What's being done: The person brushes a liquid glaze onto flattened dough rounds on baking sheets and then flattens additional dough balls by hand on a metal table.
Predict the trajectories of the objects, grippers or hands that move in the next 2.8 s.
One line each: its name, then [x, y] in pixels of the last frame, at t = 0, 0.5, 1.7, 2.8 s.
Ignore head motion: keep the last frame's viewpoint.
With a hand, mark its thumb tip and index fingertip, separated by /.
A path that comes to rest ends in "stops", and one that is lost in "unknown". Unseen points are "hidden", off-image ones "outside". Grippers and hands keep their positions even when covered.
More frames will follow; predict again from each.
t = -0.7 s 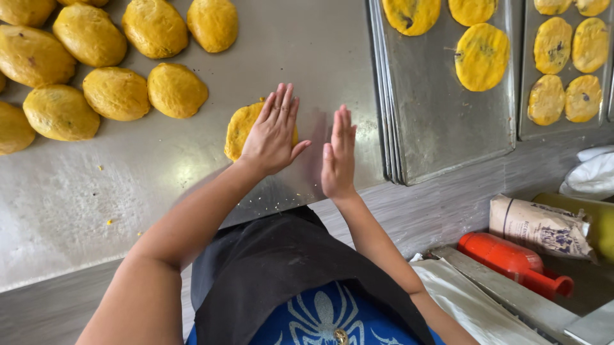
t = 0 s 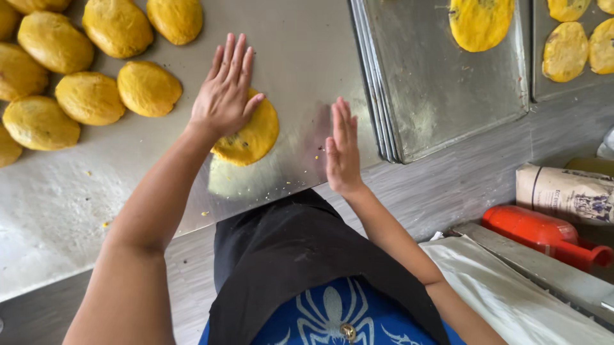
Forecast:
yellow dough round: [243, 127] [237, 127] [234, 136] [235, 121]
left hand: [265, 95]/[247, 47] [250, 116]/[224, 74] [281, 96]/[265, 52] [253, 115]/[220, 77]
right hand: [330, 139]/[336, 103] [297, 146]/[307, 109] [306, 139]/[314, 101] [293, 147]/[300, 107]

